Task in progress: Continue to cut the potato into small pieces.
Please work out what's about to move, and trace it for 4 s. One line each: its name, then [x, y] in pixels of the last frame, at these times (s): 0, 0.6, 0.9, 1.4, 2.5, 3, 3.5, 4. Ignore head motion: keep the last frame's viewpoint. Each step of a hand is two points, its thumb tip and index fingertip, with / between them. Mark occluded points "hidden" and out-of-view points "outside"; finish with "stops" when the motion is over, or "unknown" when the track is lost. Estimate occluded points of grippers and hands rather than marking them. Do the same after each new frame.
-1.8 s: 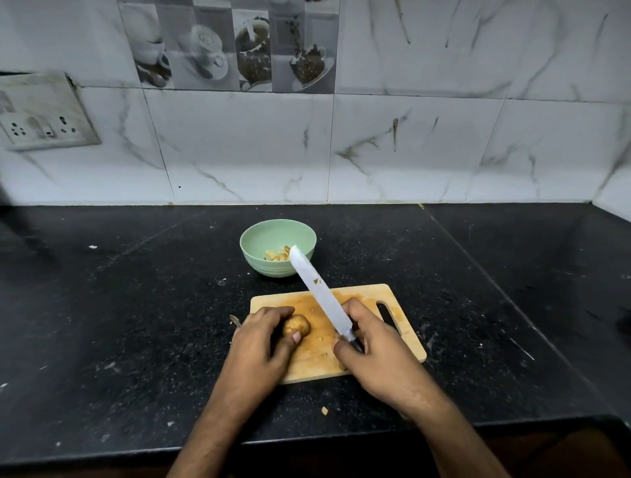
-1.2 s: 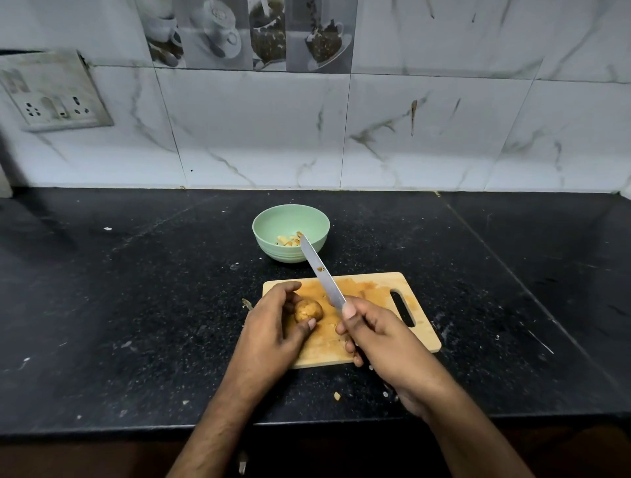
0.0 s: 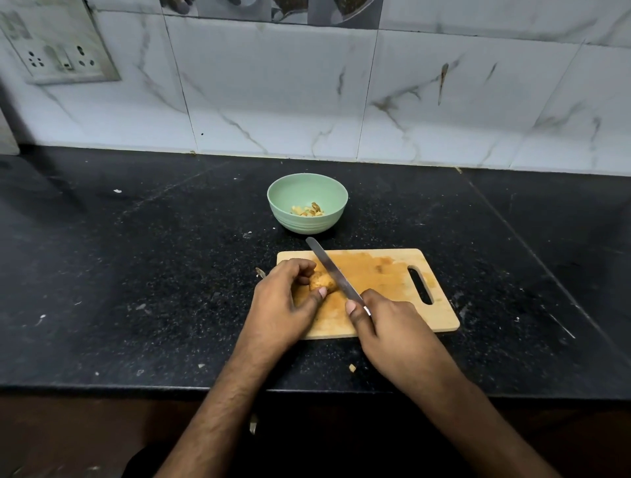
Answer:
kitchen knife with black handle: [340, 279] [335, 282] [338, 285] [340, 286] [350, 314] [367, 332] [332, 240] [385, 222]
small brown potato: [321, 283] [321, 281] [323, 285] [323, 283] [324, 283] [328, 283] [298, 272] [307, 275]
rounded potato half: hidden hidden hidden hidden hidden hidden [327, 282] [382, 268]
left hand: [324, 290]/[316, 266] [319, 284]/[317, 261] [312, 283]/[318, 271] [325, 289]/[320, 266] [323, 287]/[320, 268] [323, 289]/[327, 260] [304, 284]/[295, 247] [317, 289]/[306, 242]
right hand: [349, 298]/[356, 311] [349, 304]/[357, 320] [352, 306]/[360, 323] [351, 307]/[363, 329] [362, 336]/[363, 336] [385, 352]/[385, 359] [324, 274]/[338, 274] [373, 273]/[387, 256]

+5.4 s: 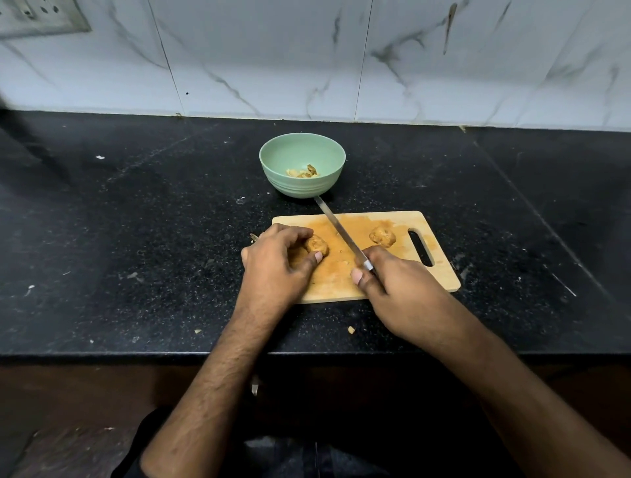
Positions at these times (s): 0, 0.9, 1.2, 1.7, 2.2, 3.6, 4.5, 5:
kitchen knife with black handle: [346, 237] [324, 245] [334, 265] [355, 290] [321, 203] [340, 250] [331, 254] [330, 255]
small brown potato: [315, 246] [318, 248] [315, 246] [317, 247] [299, 247] [314, 247] stops
pale potato wedge: hidden hidden hidden hidden [318, 248] [362, 243] stops
right hand: [353, 264]/[357, 264] [341, 274]/[338, 265] [351, 290]/[347, 281] [374, 317]/[375, 316] [324, 248]/[335, 241] [348, 272]/[348, 273] [338, 274]/[346, 280] [343, 277]/[345, 273]

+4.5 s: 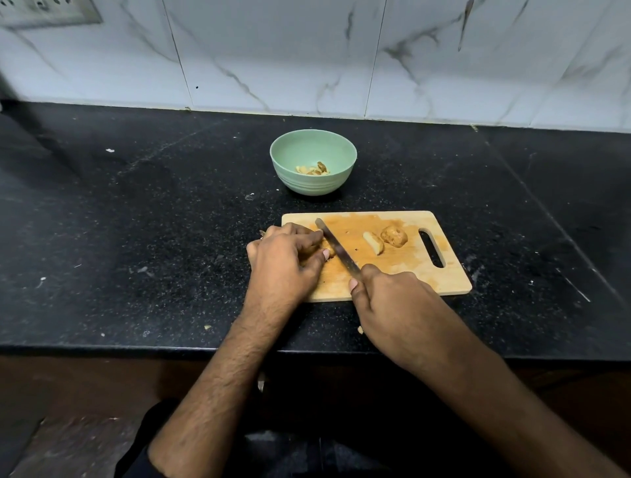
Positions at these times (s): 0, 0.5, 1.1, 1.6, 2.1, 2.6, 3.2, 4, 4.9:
kitchen knife with black handle: [342, 253] [341, 254] [340, 254] [336, 252] [353, 277] [377, 270] [361, 262] [358, 265] [350, 265]
left hand: [327, 245]/[321, 225] [328, 246]/[321, 225] [327, 245]/[321, 226] [326, 247]/[324, 227] [326, 245]/[322, 227] [325, 247]/[323, 224] [326, 241]/[319, 234] [331, 248]/[321, 240] [331, 257]/[331, 223]
right hand: [350, 273]/[356, 279] [354, 276]/[355, 273] [348, 274]/[351, 271] [344, 273]/[348, 276] [365, 300]/[367, 304] [391, 290]/[397, 308] [370, 286]/[375, 296] [366, 285]/[373, 292] [352, 286]/[364, 293]

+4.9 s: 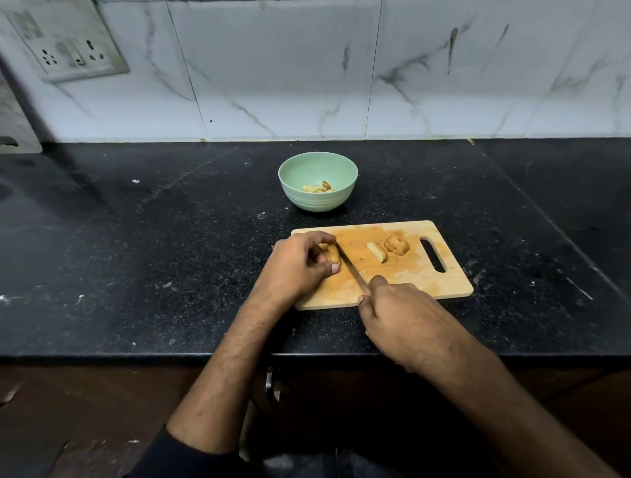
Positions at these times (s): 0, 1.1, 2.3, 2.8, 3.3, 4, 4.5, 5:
kitchen knife with black handle: [355, 272] [349, 261] [340, 254] [353, 278] [373, 267] [374, 267] [357, 265] [353, 263]
left hand: [337, 267]/[336, 236] [338, 259]/[331, 237] [336, 258]/[332, 241] [335, 256]/[329, 237] [340, 257]/[327, 234] [333, 252]/[329, 243] [339, 253]/[328, 242] [334, 249]/[330, 242]
right hand: [357, 291]/[369, 298] [355, 277]/[364, 294] [354, 293]/[354, 283] [371, 322]/[371, 309] [381, 284]/[390, 307] [385, 286]/[394, 304] [365, 282]/[375, 290] [361, 281]/[367, 286]

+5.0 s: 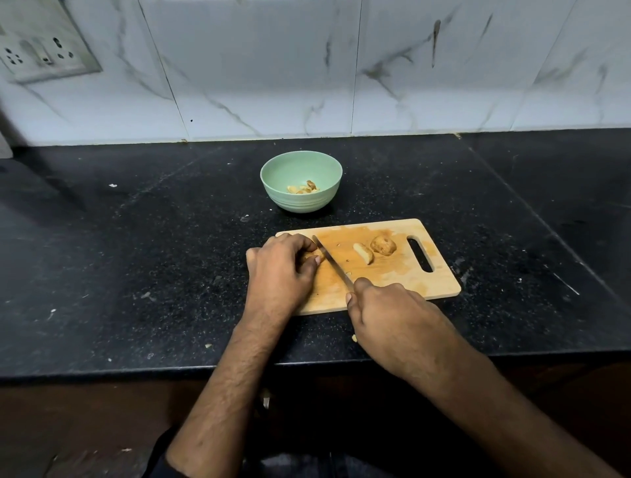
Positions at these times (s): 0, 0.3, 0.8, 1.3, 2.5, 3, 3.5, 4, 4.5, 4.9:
kitchen knife with black handle: [337, 267] [332, 262] [344, 281] [344, 265] [340, 292] [332, 272] [313, 265] [326, 285] [348, 269] [333, 278]
small brown potato: [314, 256] [313, 255] [312, 255] [308, 259] [311, 259] [303, 259] [299, 260] [300, 260] [304, 259] [305, 261]
left hand: [319, 252]/[315, 245] [318, 251]/[315, 245] [316, 251]/[312, 244] [318, 260]/[309, 244] [310, 258]/[310, 249] [307, 264]/[302, 251] [305, 261]/[302, 254] [303, 261]/[302, 254] stops
right hand: [346, 286]/[352, 289] [337, 274]/[346, 285] [356, 299]/[362, 310] [354, 280]/[368, 302] [351, 312]/[363, 330] [341, 290]/[353, 309] [323, 286]/[333, 298] [339, 310]/[344, 313] [360, 293]/[372, 313] [340, 296]/[352, 309]

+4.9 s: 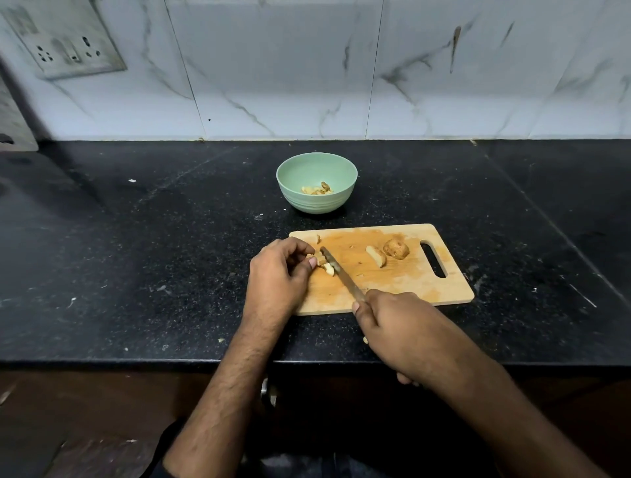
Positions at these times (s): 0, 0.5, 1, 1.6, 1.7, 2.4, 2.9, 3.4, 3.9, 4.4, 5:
kitchen knife with black handle: [346, 279] [347, 253] [376, 269] [348, 262] [353, 263] [410, 261] [379, 276] [375, 268] [376, 270] [361, 262] [389, 293]
pale potato wedge: [376, 256] [376, 256] [376, 256] [376, 256] [376, 256] [363, 259] [355, 261] stops
left hand: [313, 259]/[314, 254] [299, 241]/[308, 237] [294, 236]/[302, 230] [309, 242]/[312, 233] [317, 243]/[319, 234] [392, 255]/[381, 234] [367, 266]/[356, 236] [361, 266]/[355, 239] [362, 267]/[354, 245] stops
right hand: [353, 297]/[364, 311] [353, 264]/[363, 278] [382, 284]/[397, 301] [350, 282]/[361, 300] [359, 280]/[369, 301] [413, 279]/[423, 300] [379, 287]/[392, 308] [382, 282]/[391, 308] [382, 284]/[396, 310] [372, 279]/[373, 288] [404, 309]/[417, 338]

